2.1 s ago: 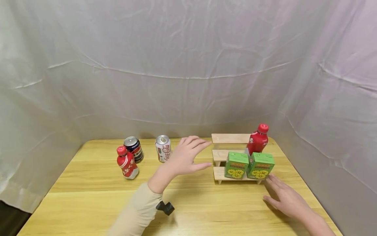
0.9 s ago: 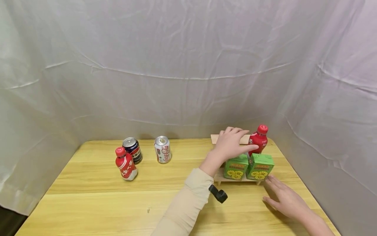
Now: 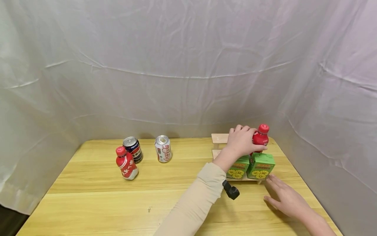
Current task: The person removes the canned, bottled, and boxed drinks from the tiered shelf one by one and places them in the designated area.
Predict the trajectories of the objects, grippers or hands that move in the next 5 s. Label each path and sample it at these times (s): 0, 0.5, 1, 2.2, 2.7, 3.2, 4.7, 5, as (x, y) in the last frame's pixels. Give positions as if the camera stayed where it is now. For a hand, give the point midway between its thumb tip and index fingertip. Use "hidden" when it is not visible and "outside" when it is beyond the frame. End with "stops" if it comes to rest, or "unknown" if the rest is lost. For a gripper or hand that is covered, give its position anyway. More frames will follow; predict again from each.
red drink bottle: (259, 140) (259, 141) (258, 140) (236, 129) (226, 130) (217, 136) (170, 152) (163, 155)
left hand: (263, 139) (262, 140) (261, 139) (240, 126) (230, 127) (220, 132) (172, 146) (165, 149)

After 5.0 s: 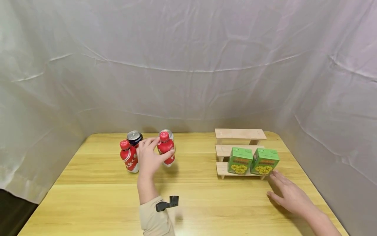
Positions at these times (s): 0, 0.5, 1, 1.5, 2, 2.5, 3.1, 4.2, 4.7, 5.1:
left hand: (169, 144) (166, 148) (166, 150) (166, 150) (165, 144) (182, 139) (220, 148) (235, 156) (239, 154) (240, 156)

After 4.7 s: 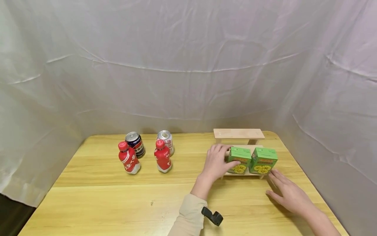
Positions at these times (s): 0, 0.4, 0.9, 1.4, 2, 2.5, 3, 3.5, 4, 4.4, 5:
green drink carton: (239, 161) (238, 161) (240, 163) (236, 165) (225, 167) (212, 172) (199, 176) (183, 179) (169, 185) (156, 185) (135, 187)
left hand: (237, 154) (239, 155) (242, 158) (238, 160) (226, 164) (213, 169) (199, 173) (182, 177) (169, 182) (156, 182) (136, 182)

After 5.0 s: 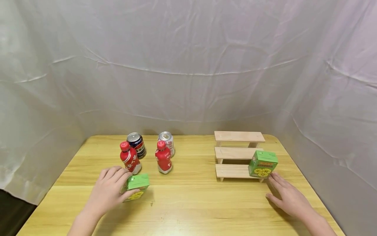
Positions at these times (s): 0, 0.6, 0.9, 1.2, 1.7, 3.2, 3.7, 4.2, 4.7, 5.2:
green drink carton: (137, 187) (125, 186) (122, 185) stops
left hand: (137, 182) (126, 181) (121, 180) (117, 180) (116, 178) (126, 173) (155, 172) (181, 172) (202, 170) (219, 167)

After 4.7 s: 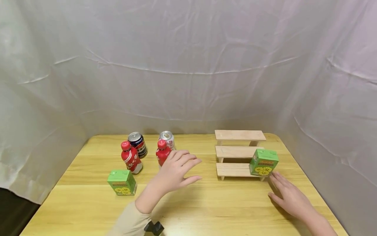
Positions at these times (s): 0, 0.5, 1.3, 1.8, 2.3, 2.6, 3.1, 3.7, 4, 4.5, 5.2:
green drink carton: (264, 163) (264, 163) (264, 163) (264, 163) (264, 163) (264, 163) (265, 163) (264, 163) (265, 163) (257, 162) (241, 163)
left hand: (202, 169) (219, 166) (239, 158) (252, 157) (262, 157) (265, 156) (265, 156) (264, 157) (264, 158) (257, 157) (241, 159)

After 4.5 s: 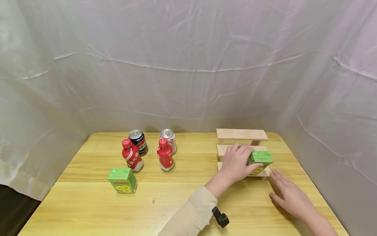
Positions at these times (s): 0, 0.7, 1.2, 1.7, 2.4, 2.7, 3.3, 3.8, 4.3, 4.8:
green drink carton: (259, 162) (242, 163) (231, 165) (219, 169) (199, 175) (191, 177) (183, 181) (175, 182) (168, 182) hidden
left hand: (259, 157) (243, 158) (231, 162) (219, 166) (199, 174) (192, 174) (183, 178) (175, 177) (167, 176) unknown

